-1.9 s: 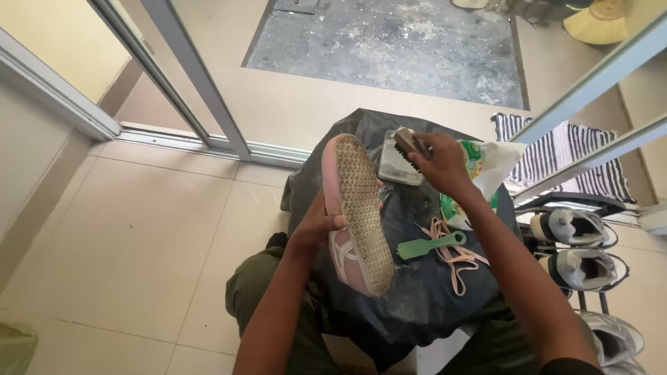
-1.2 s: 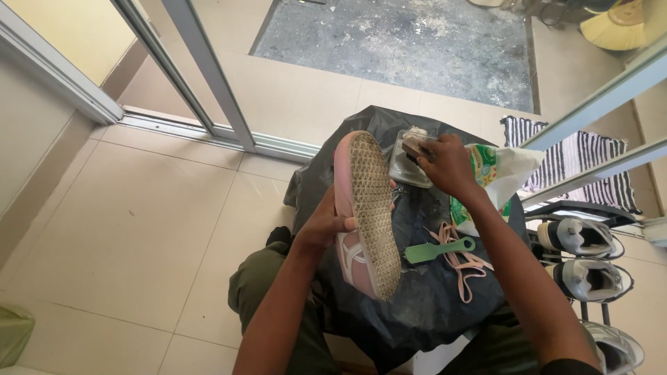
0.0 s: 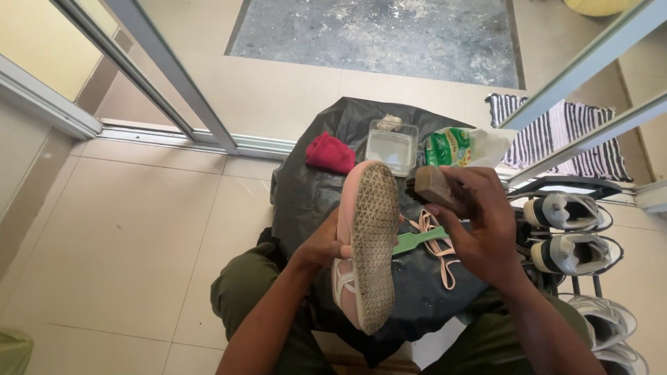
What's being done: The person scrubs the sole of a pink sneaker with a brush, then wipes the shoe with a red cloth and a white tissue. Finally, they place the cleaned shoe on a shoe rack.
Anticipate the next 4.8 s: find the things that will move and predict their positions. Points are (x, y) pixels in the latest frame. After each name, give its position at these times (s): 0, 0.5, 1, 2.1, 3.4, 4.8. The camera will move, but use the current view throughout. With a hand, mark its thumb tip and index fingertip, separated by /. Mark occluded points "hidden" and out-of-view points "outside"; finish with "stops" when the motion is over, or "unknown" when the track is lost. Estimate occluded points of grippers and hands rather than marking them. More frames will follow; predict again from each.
wooden scrub brush: (436, 190) (426, 199) (427, 199) (424, 204) (427, 196) (434, 199)
left hand: (353, 263)/(387, 193) (375, 284)/(386, 191) (373, 288)/(386, 196) (371, 287)/(381, 195) (362, 284)/(375, 205) (369, 282)/(380, 191)
right hand: (431, 205)/(448, 166) (414, 208)/(431, 171) (418, 208)/(433, 176) (419, 215)/(428, 187) (432, 211)/(440, 180) (436, 210)/(445, 185)

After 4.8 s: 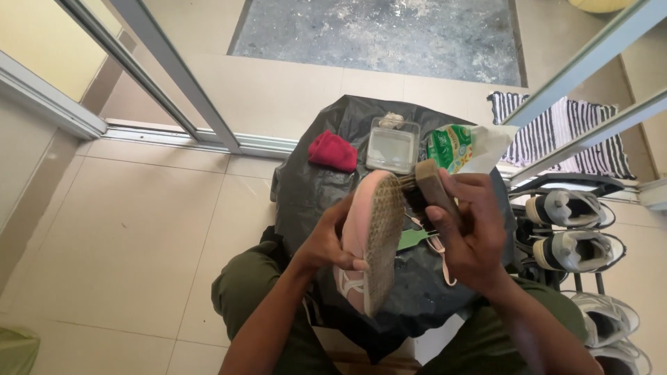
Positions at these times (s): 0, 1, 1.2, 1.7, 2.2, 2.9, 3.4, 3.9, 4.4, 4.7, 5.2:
pink sneaker: (371, 243) (360, 241) (364, 244) (364, 253) (367, 259) (357, 245) (368, 253) (369, 257) (369, 259) (373, 259) (367, 254)
wooden scrub brush: (432, 195) (424, 216) (412, 214) (416, 213) (423, 209) (402, 218) (424, 203) (433, 209) (426, 209) (426, 211) (406, 226)
left hand: (368, 276)/(380, 188) (355, 264)/(364, 183) (359, 265)/(371, 186) (352, 270)/(375, 194) (352, 276)/(381, 199) (344, 255)/(365, 208) (361, 280)/(380, 210) (361, 280)/(386, 218) (365, 283)/(386, 217) (370, 271)/(390, 199) (367, 261)/(385, 197)
right hand: (435, 205)/(444, 181) (428, 231)/(436, 200) (410, 231)/(417, 204) (417, 228)/(426, 199) (425, 227)/(435, 196) (405, 237)/(409, 207) (423, 216)/(434, 185) (435, 224)/(446, 191) (426, 222)/(437, 193) (427, 227)/(439, 198) (408, 247)/(415, 218)

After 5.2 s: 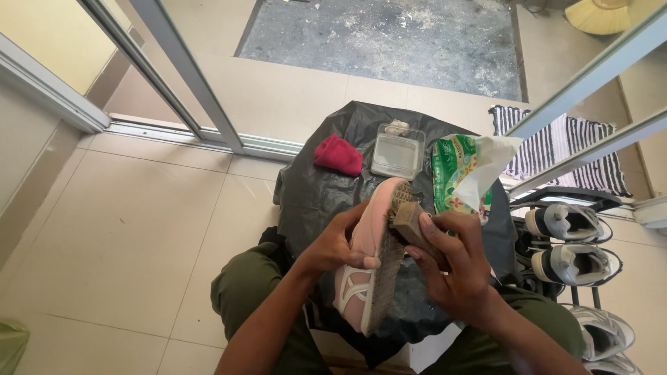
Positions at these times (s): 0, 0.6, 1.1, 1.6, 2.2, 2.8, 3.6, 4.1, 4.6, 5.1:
pink sneaker: (375, 256) (369, 249) (370, 247) (365, 243) (371, 254) (384, 262) (378, 261) (375, 261) (372, 258) (366, 251)
wooden scrub brush: (416, 229) (412, 237) (401, 242) (398, 237) (394, 238) (428, 213) (414, 227) (414, 228) (410, 235) (398, 246)
left hand: (376, 263)/(394, 200) (369, 252)/(382, 191) (375, 248)/(382, 188) (365, 237)/(375, 192) (367, 241)/(383, 199) (385, 262)/(401, 200) (381, 257)/(396, 197) (380, 256)/(393, 195) (376, 251)/(389, 193) (364, 234)/(377, 188)
right hand: (417, 250)/(426, 221) (417, 260)/(421, 229) (406, 263)/(409, 232) (403, 253)/(404, 225) (404, 258)/(404, 228) (427, 226)/(439, 206) (414, 246)/(425, 223) (415, 246)/(426, 225) (413, 255)/(421, 232) (404, 269)/(405, 240)

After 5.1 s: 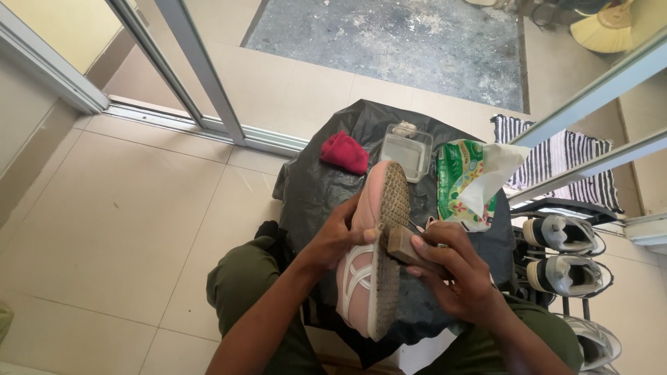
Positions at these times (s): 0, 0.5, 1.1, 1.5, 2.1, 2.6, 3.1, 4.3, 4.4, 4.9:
pink sneaker: (374, 250) (374, 245) (387, 263) (387, 263) (380, 254) (394, 267) (380, 252) (388, 265) (387, 263) (379, 252)
wooden scrub brush: (409, 247) (408, 256) (429, 228) (436, 225) (415, 247) (450, 211) (413, 246) (438, 221) (434, 223) (416, 241)
left hand: (375, 233)/(387, 187) (372, 226)/(386, 186) (393, 248)/(404, 196) (395, 246)/(407, 196) (383, 229)/(395, 191) (410, 264)/(412, 201) (386, 227)/(389, 185) (405, 256)/(409, 197) (405, 253)/(407, 195) (380, 230)/(393, 195)
right hand: (413, 270)/(416, 241) (418, 278)/(414, 248) (431, 245)/(439, 223) (435, 242)/(449, 220) (420, 268)/(425, 239) (446, 220)/(462, 202) (410, 261)/(419, 240) (432, 232)/(449, 211) (428, 237)/(444, 216) (418, 262)/(425, 238)

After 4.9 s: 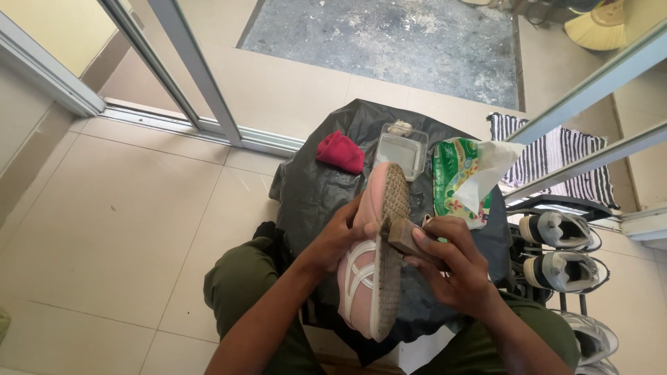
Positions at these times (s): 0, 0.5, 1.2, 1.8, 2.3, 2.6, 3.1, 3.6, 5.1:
pink sneaker: (374, 250) (351, 231) (354, 225) (351, 222) (329, 209) (327, 206) (329, 206) (344, 216) (369, 248)
wooden scrub brush: (410, 239) (424, 246) (385, 264) (446, 173) (400, 143) (397, 141) (410, 142) (409, 196) (406, 204)
left hand: (374, 227)/(388, 193) (324, 206)/(370, 179) (335, 200)/(364, 169) (348, 199)/(363, 166) (312, 184)/(327, 154) (314, 181)/(328, 146) (318, 184)/(331, 148) (332, 185)/(359, 164) (375, 204)/(385, 182)
right hand: (412, 259)/(419, 235) (430, 268)/(430, 234) (393, 280)/(385, 253) (434, 176)/(453, 159) (396, 151)/(400, 142) (395, 153)/(400, 144) (406, 149)/(412, 140) (417, 211)/(414, 177) (405, 216)/(416, 184)

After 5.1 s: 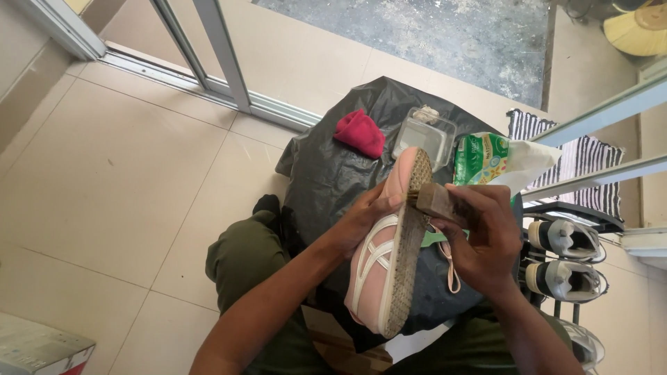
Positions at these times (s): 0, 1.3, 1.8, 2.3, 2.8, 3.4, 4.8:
pink sneaker: (389, 243) (380, 227) (388, 239) (393, 245) (392, 243) (383, 229) (374, 216)
wooden scrub brush: (440, 202) (416, 247) (427, 221) (446, 203) (446, 203) (426, 223) (419, 238)
left hand: (403, 197)/(413, 174) (389, 176)/(402, 157) (402, 192)/(402, 165) (414, 206)/(415, 172) (410, 207)/(410, 171) (392, 186)/(392, 157) (376, 171)/(378, 144)
right hand: (436, 215)/(456, 182) (416, 262)/(417, 232) (427, 235)/(433, 204) (443, 215)/(457, 187) (442, 217)/(456, 189) (423, 240)/(432, 207) (422, 252)/(425, 220)

